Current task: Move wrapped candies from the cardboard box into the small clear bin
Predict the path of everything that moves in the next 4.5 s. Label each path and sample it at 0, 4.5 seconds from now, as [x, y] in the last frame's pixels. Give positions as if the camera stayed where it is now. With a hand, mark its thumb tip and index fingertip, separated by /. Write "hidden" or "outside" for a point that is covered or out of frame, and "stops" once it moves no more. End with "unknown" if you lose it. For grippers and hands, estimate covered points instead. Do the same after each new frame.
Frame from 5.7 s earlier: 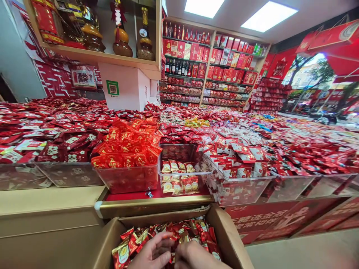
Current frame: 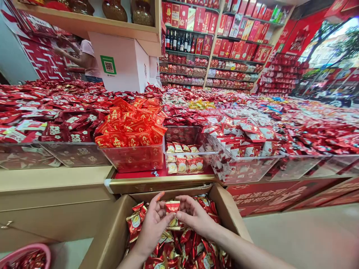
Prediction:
small stack of red and gold wrapped candies: [173, 212] [165, 214]
right hand: [176, 215]/[175, 204] [171, 205]/[169, 209]

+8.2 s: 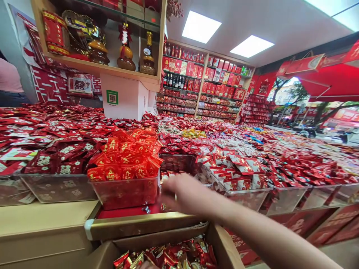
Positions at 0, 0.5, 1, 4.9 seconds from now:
red and gold wrapped candy: hidden hidden [167, 254] [161, 267]
right hand: [159, 231]/[161, 229] outside outside/[163, 260] [164, 265]/[166, 251]

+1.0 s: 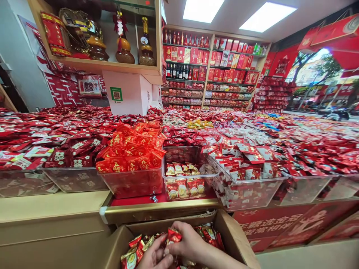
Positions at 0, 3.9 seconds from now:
red and gold wrapped candy: [174, 238] [169, 248]
left hand: [169, 251]/[173, 236] [166, 245]/[165, 239]
right hand: [170, 251]/[170, 242] [171, 247]/[173, 235]

